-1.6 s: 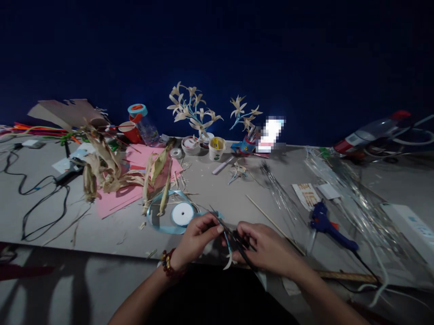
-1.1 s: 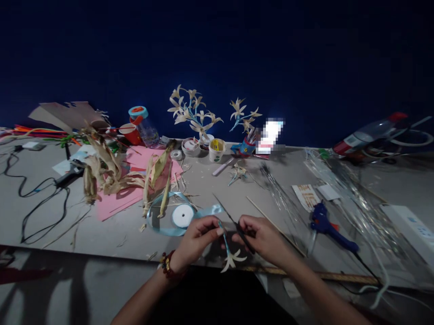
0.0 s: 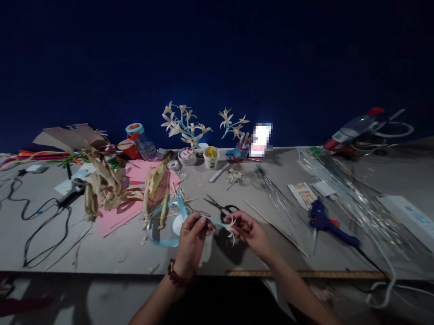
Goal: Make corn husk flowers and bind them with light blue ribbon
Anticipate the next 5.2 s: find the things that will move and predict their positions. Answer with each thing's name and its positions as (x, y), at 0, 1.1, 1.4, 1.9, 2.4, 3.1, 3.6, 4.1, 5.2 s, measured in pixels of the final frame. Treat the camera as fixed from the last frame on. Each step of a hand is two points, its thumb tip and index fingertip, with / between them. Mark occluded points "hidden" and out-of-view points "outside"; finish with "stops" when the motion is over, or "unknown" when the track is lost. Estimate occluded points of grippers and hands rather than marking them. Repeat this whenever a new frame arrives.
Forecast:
corn husk flower with blue stem: (229, 227) (237, 221) (234, 231) (230, 242) (219, 224) (230, 174) stops
left hand: (205, 218)/(205, 218) (226, 232)/(230, 231) (226, 236)/(231, 235) (225, 240)/(229, 240) (210, 226)/(215, 226) (218, 184)/(221, 182) (238, 241)/(237, 237) unknown
right hand: (230, 225)/(228, 219) (235, 229)/(233, 228) (237, 237)/(233, 238) (245, 243)/(241, 243) (272, 225)/(270, 239) (246, 239)/(249, 251) (233, 255)/(228, 231) (214, 279)/(202, 247) (206, 258)/(200, 240)

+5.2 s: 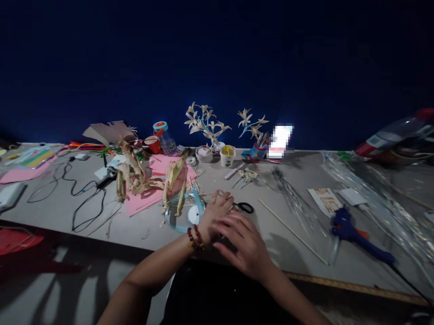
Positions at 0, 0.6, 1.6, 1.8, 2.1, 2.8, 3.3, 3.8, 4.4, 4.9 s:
long dried corn husk: hidden hidden (131, 160) (152, 176) (203, 196) (218, 212) (221, 211) (222, 209) (192, 201) hidden
thin corn husk strip: hidden hidden hidden hidden hidden hidden hidden hidden (265, 203) (273, 211)
left hand: (234, 215)/(236, 213) (257, 237)/(258, 232) (146, 177)/(144, 183) (163, 187)/(161, 189) (210, 205)/(207, 208) (224, 214)/(223, 212) (225, 214)/(225, 215) (222, 218)/(225, 223) (190, 213)/(189, 221) unknown

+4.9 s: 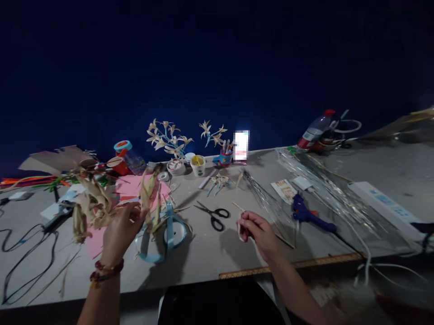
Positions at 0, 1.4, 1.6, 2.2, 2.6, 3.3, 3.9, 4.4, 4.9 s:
thin corn husk strip: (239, 212) (217, 233) (216, 249) (206, 242) (211, 242) (213, 230) (190, 228) (126, 201) (217, 234)
right hand: (237, 219)/(241, 227) (217, 236)/(222, 244) (213, 243)/(218, 249) (209, 242)/(214, 254) (210, 236)/(212, 249) (216, 229)/(217, 239) (331, 185)/(333, 198) (199, 266)/(199, 262) (213, 231)/(212, 236)

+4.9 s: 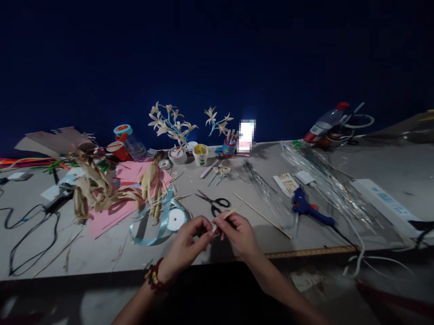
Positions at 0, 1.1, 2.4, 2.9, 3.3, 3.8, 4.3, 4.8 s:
thin corn husk strip: (220, 222) (223, 201) (215, 235) (215, 237) (219, 240) (222, 233) (215, 238) (217, 235)
wooden skewer: (262, 216) (262, 216) (219, 233) (215, 231) (224, 236) (225, 227) (214, 238) (213, 235)
left hand: (213, 232)/(211, 237) (217, 219)/(213, 224) (214, 233)/(210, 239) (214, 236)/(211, 242) (212, 239)/(209, 244) (211, 234)/(208, 238) (213, 238)/(211, 243) (212, 236)/(212, 243)
right hand: (216, 218)/(214, 224) (254, 217)/(251, 216) (218, 232)/(222, 238) (217, 234)/(226, 244) (224, 237)/(230, 243) (228, 228)/(230, 239) (215, 235)/(221, 253) (216, 237)/(220, 252)

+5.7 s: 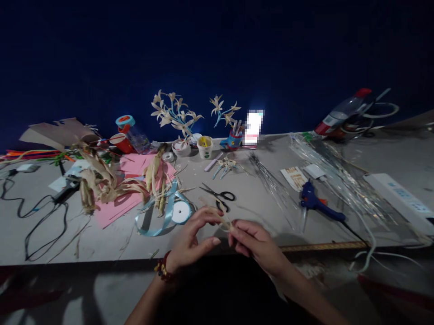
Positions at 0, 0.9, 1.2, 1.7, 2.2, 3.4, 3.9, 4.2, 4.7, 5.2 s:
thin corn husk strip: (225, 227) (229, 231) (229, 220) (229, 233) (236, 224) (218, 218) (200, 198) (203, 199) (206, 200) (195, 194)
wooden skewer: (236, 234) (241, 235) (227, 233) (239, 233) (264, 223) (269, 213) stops
left hand: (221, 239)/(224, 226) (219, 233)/(219, 236) (218, 230)/(219, 232) (219, 235)/(219, 237) (216, 230)/(216, 233) (218, 219)/(215, 219) (201, 202)/(199, 205) (203, 196)/(200, 202) (208, 200)/(205, 204) (198, 192)/(195, 196)
right hand: (230, 227)/(231, 243) (236, 226)/(244, 245) (226, 238)/(228, 246) (235, 226)/(242, 247) (261, 213)/(256, 232) (221, 229)/(225, 233) (222, 210)/(219, 198) (214, 208)/(213, 212) (214, 207)/(213, 212) (231, 205)/(227, 200)

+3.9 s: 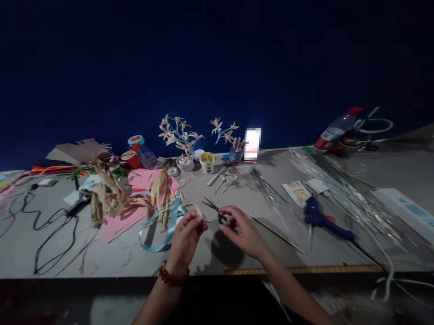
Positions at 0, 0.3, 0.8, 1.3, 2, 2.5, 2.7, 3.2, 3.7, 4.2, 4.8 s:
black-handled scissors: (218, 210) (219, 208) (219, 208) (222, 214) (226, 226) (218, 228) (218, 228) (221, 230) (219, 231) (220, 232) (228, 220)
thin corn husk strip: (200, 213) (203, 215) (206, 215) (196, 209) (190, 203) (196, 204) (197, 203) (195, 204) (198, 205) (201, 206) (204, 209)
left hand: (201, 217)/(199, 220) (203, 211)/(201, 217) (208, 215)/(205, 219) (198, 207)/(195, 211) (194, 200)/(191, 205) (200, 205)/(199, 208) (201, 204)/(199, 208) (199, 204)/(196, 209) (203, 208)/(200, 213) (205, 207)/(201, 212) (209, 211)/(206, 216)
right hand: (222, 225)/(219, 213) (214, 223)/(213, 227) (214, 222)/(213, 227) (232, 221)/(228, 216) (224, 234)/(226, 232) (216, 239)/(220, 236) (217, 239)/(221, 240) (219, 236)/(225, 242) (215, 246)/(224, 240) (215, 248)/(224, 241) (224, 229)/(228, 228)

